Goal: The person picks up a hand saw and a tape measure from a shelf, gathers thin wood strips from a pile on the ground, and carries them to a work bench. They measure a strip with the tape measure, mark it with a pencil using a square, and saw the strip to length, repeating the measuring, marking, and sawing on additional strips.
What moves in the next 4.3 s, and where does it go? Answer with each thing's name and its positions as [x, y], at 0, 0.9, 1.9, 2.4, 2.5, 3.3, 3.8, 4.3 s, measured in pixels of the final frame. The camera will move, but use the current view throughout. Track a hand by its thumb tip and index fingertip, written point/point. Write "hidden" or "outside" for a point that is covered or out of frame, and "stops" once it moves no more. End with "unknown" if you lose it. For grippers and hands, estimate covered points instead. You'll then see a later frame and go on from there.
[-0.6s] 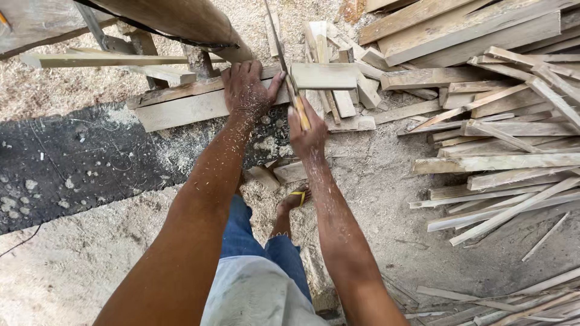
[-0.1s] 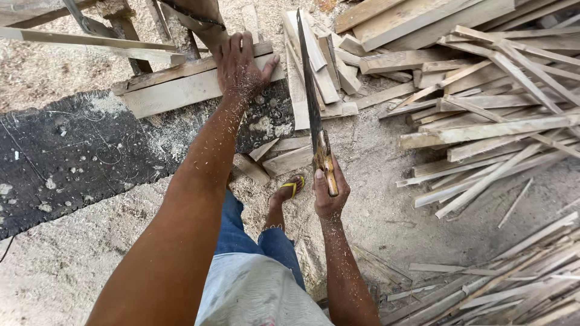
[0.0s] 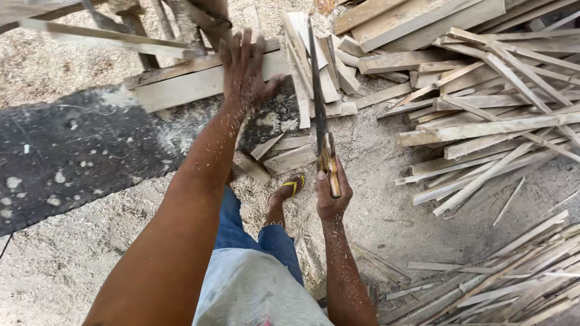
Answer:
hand saw with wooden handle: [321, 116] [254, 204] outside outside outside outside outside outside
pair of short pale wood strips: [207, 82] [197, 131] outside outside outside outside outside outside
left hand: [285, 72]/[256, 29] [187, 176]/[156, 136] outside outside outside outside outside outside
right hand: [323, 172]/[335, 155] [236, 250]/[253, 236] outside [10, 157]/outside [12, 156]/outside [3, 151]/outside outside outside

